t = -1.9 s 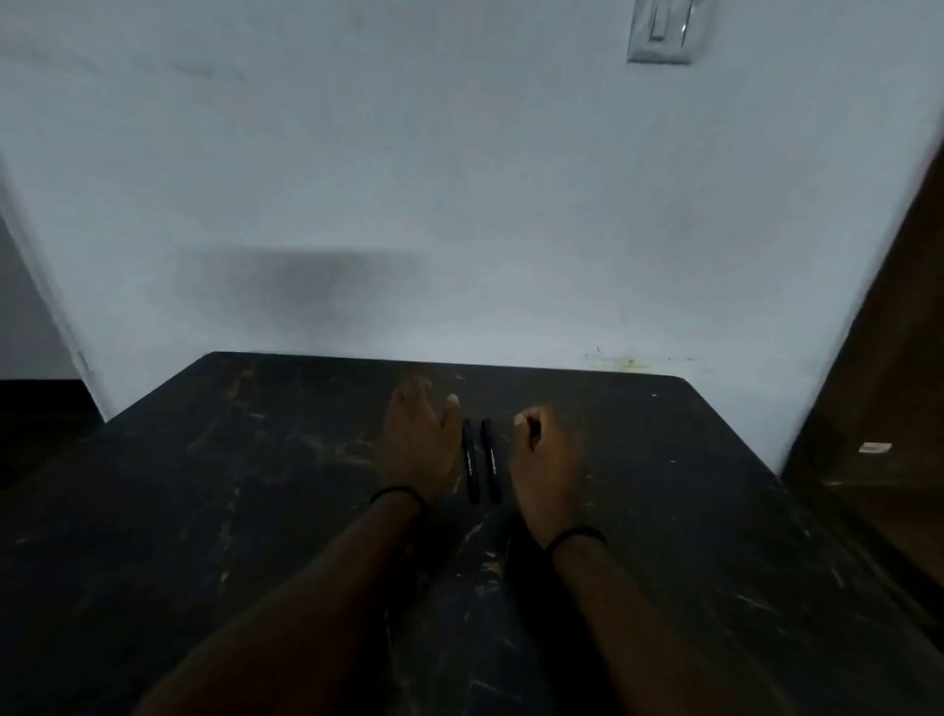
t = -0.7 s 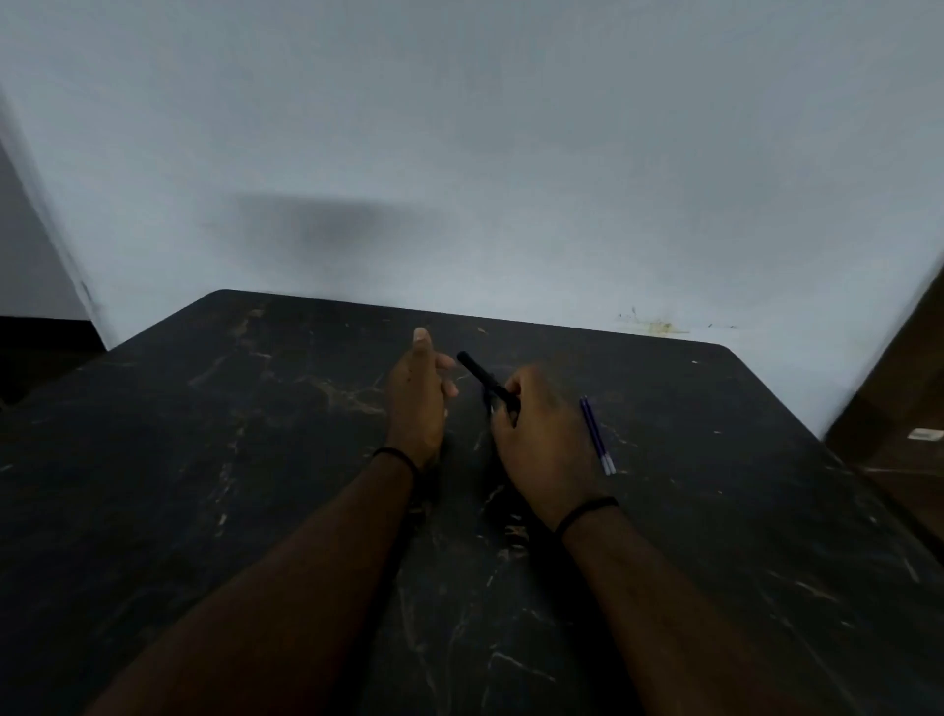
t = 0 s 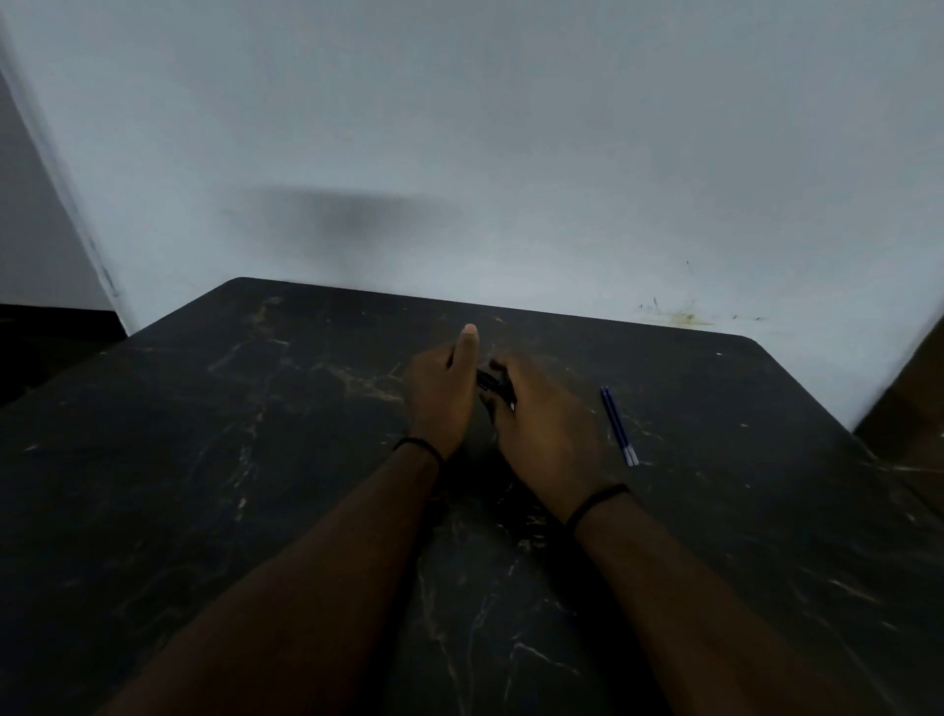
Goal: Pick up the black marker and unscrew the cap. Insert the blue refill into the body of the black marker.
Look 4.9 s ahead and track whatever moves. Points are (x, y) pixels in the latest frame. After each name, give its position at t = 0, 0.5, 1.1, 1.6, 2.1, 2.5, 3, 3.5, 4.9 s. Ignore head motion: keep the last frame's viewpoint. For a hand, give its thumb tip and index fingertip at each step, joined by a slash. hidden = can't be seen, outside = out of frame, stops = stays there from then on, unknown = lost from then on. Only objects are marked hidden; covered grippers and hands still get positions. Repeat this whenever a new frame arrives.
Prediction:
black pen barrel: (503, 390) (491, 386) (511, 400) (520, 396) (519, 370) (510, 404) (503, 404) (498, 379) (499, 382)
black pen cap: (481, 378) (476, 381) (436, 369) hidden hidden hidden hidden hidden hidden
black pen grip section with blue tip: hidden hidden (487, 384) (496, 372) (508, 338) (488, 364) (484, 365) (485, 354) (477, 354)
left hand: (466, 328)/(461, 379) (458, 332)/(459, 382) (414, 327)/(427, 371) (392, 372)/(357, 369) (475, 337)/(498, 339) (480, 347)/(517, 345) (474, 342)/(492, 353) (476, 342)/(499, 342) (468, 351)/(482, 350)
right hand: (491, 387)/(494, 370) (487, 385)/(499, 399) (488, 384)/(520, 416) (501, 378)/(514, 405) (526, 364)/(509, 391) (503, 386)/(483, 405) (496, 378)/(490, 407) (499, 377)/(486, 386) (502, 373)/(483, 390)

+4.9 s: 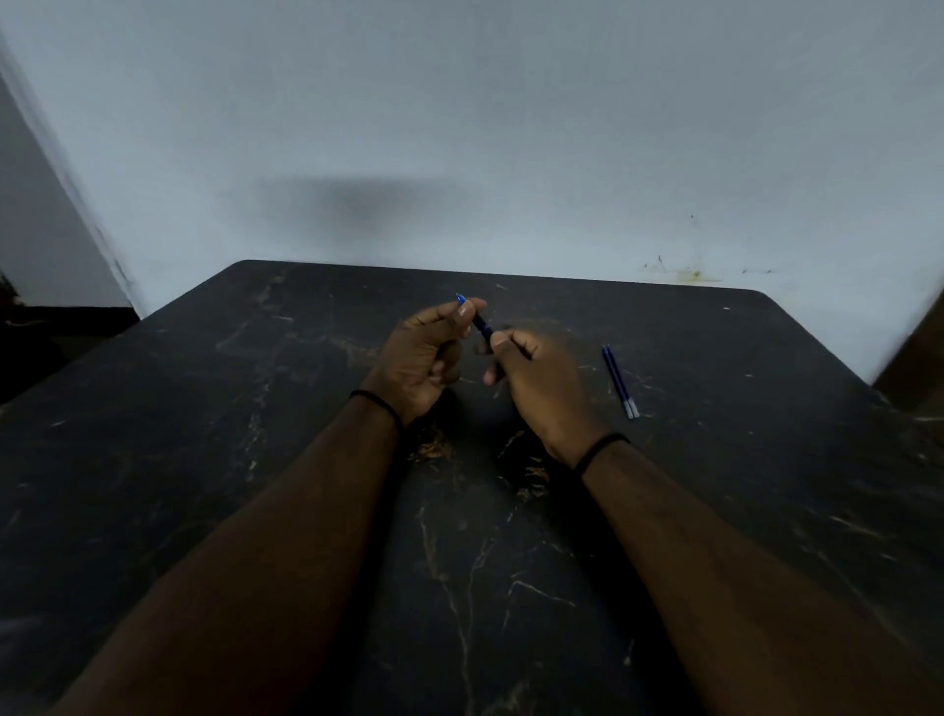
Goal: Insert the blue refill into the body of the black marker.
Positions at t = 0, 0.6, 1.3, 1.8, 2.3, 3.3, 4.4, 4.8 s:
black pen barrel: (499, 343) (512, 338) (517, 339) (523, 343) (522, 349) (527, 342) (534, 345) (538, 344)
black pen grip section with blue tip: (474, 314) (478, 314) (477, 312) (478, 317) (482, 320) (482, 318) (439, 366) (458, 370)
left hand: (465, 312)/(479, 310) (473, 312)/(487, 311) (477, 313)/(490, 312) (478, 313)/(491, 312) (479, 313)/(493, 314) (482, 313)/(493, 317) (440, 339)/(423, 361) (455, 328)/(419, 349)
right hand: (499, 331)/(481, 349) (513, 329)/(497, 348) (512, 331)/(498, 350) (514, 328)/(503, 359) (501, 345)/(507, 336) (524, 329)/(520, 355) (516, 330)/(519, 346) (517, 329)/(519, 347)

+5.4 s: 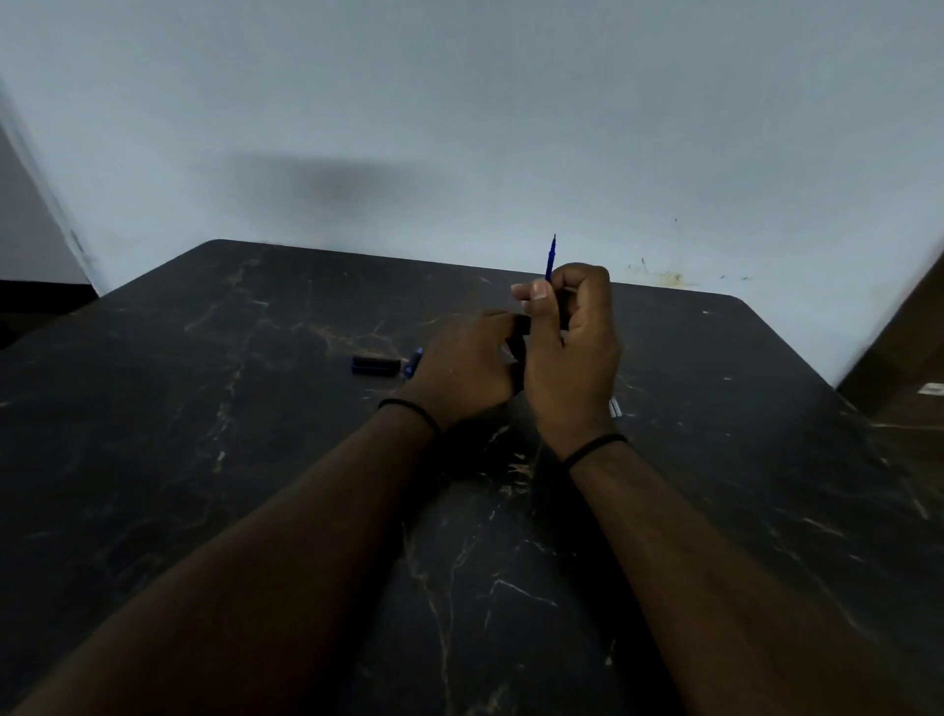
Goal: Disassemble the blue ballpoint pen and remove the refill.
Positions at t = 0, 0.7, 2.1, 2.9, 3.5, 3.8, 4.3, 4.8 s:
black pen barrel: (537, 325) (471, 299) (449, 293) stops
blue pen refill: (549, 272) (563, 294) (566, 352) (595, 357) (579, 353) stops
blue pen refill: (617, 406) (617, 406) (617, 406) (617, 406) (617, 406) (617, 406) (550, 358) (550, 322)
left hand: (531, 357)/(537, 345) (486, 317)/(480, 324) (468, 308)/(462, 314) stops
right hand: (543, 283)/(547, 288) (567, 288)/(574, 288) (578, 365)/(582, 378) (595, 368)/(610, 383) (599, 332)/(602, 357) (561, 362)/(576, 371) (559, 371)/(574, 378) (550, 330)/(562, 352)

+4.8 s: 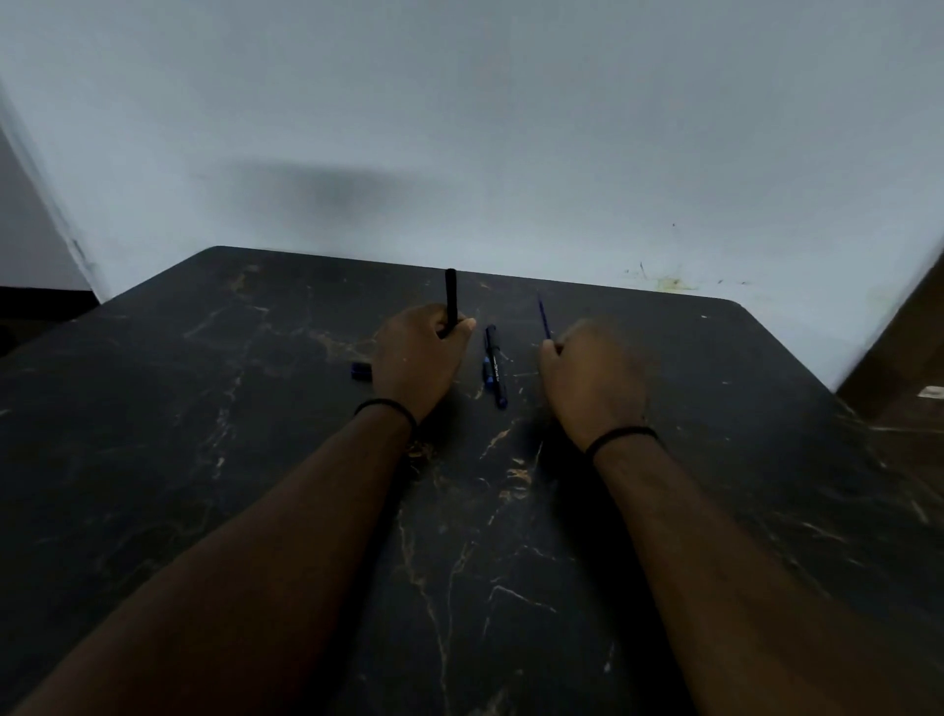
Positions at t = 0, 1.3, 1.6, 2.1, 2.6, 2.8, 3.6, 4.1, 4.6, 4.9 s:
black pen barrel: (451, 300) (452, 301) (453, 300) (453, 300) (454, 301) (463, 305) (485, 319) (487, 310) (512, 315) (541, 317)
blue pen refill: (547, 328) (609, 329) (605, 327) (593, 328) (616, 288) (577, 284) (529, 269) (494, 273) (523, 277) (568, 267)
left hand: (470, 316)/(463, 320) (470, 316)/(463, 320) (470, 316)/(463, 319) (472, 316)/(463, 320) (471, 317)/(465, 321) (476, 319)/(469, 325) (489, 329)/(484, 328) (497, 327)/(493, 320) (513, 341)/(510, 332) (474, 329)/(440, 364)
right hand: (549, 335)/(561, 357) (589, 372)/(588, 367) (590, 372)/(586, 356) (584, 376)/(578, 360) (601, 315)/(605, 276) (570, 318)/(566, 272) (517, 332)/(509, 258) (529, 315)/(521, 304) (509, 310)/(511, 314) (542, 304)/(543, 317)

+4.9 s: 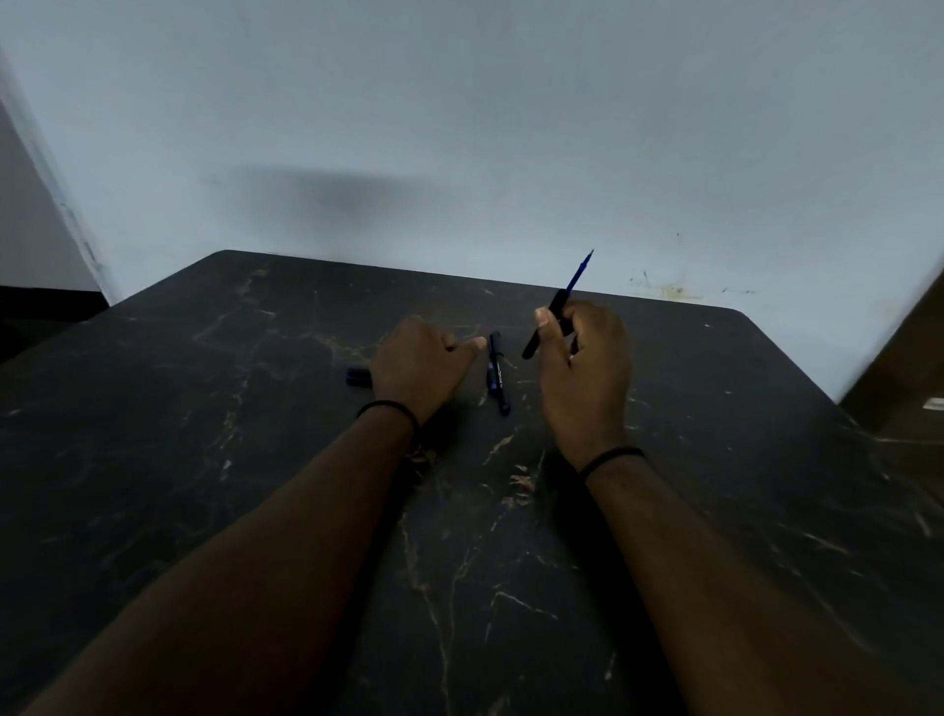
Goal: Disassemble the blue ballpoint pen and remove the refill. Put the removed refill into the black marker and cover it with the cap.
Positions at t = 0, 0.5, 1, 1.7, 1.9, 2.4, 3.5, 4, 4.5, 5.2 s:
black pen barrel: (546, 325) (543, 327) (542, 326) (524, 348) stops
black pen grip section with blue tip: (491, 381) (491, 381) (473, 352) (447, 309) (441, 308) (444, 309) (476, 326) stops
blue pen refill: (574, 279) (569, 280) (566, 280) (488, 324) (482, 334) (482, 330) hidden hidden hidden hidden
left hand: (479, 336)/(445, 370) (502, 362)/(454, 375) (476, 357)/(433, 371) (429, 298)/(446, 307) (425, 301)/(443, 307) (428, 303)/(447, 309) (471, 315)/(472, 330) stops
right hand: (546, 312)/(547, 325) (541, 315)/(544, 325) (539, 315)/(542, 323) (512, 337)/(510, 334) (510, 343)/(510, 344) (510, 344)/(509, 346) (502, 349)/(506, 352) (505, 354)/(515, 359) (513, 348)/(518, 362) (509, 357)/(523, 351)

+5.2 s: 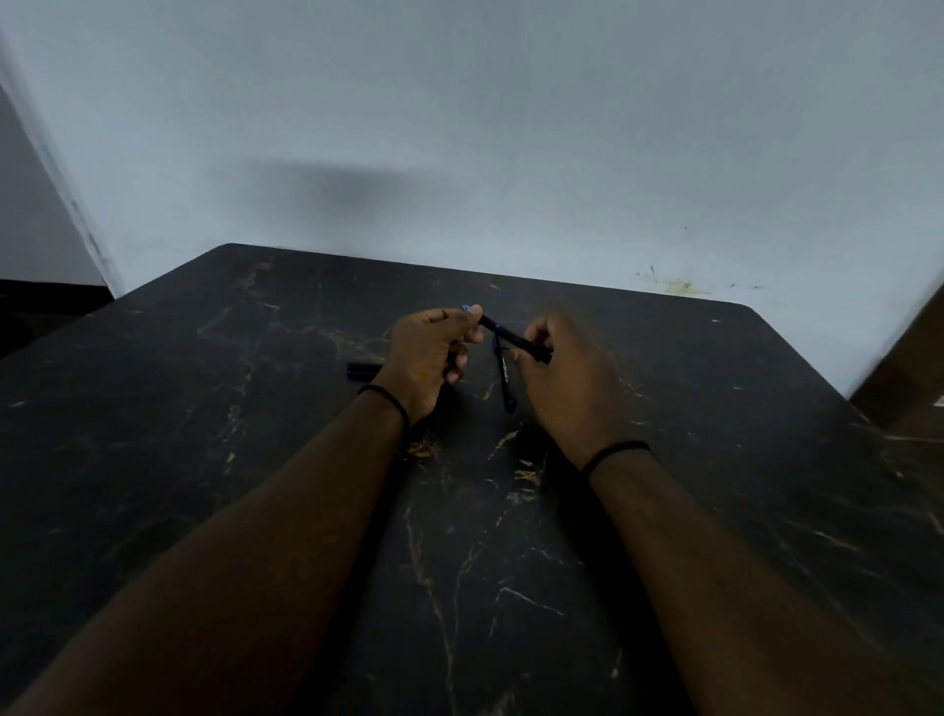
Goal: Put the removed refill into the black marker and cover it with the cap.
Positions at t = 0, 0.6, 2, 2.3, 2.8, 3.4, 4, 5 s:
left hand: (477, 312)/(477, 325) (477, 312)/(478, 323) (479, 313)/(480, 325) (481, 314)/(483, 326) (481, 311)/(486, 325) (484, 309)/(494, 329) (482, 300)/(492, 329) (400, 341)/(387, 340)
right hand: (515, 351)/(529, 345) (523, 339)/(530, 361) (508, 348)/(520, 347) (517, 336)/(523, 350) (512, 349)/(524, 360) (501, 348)/(509, 356) (505, 344)/(510, 366) (517, 333)/(526, 358)

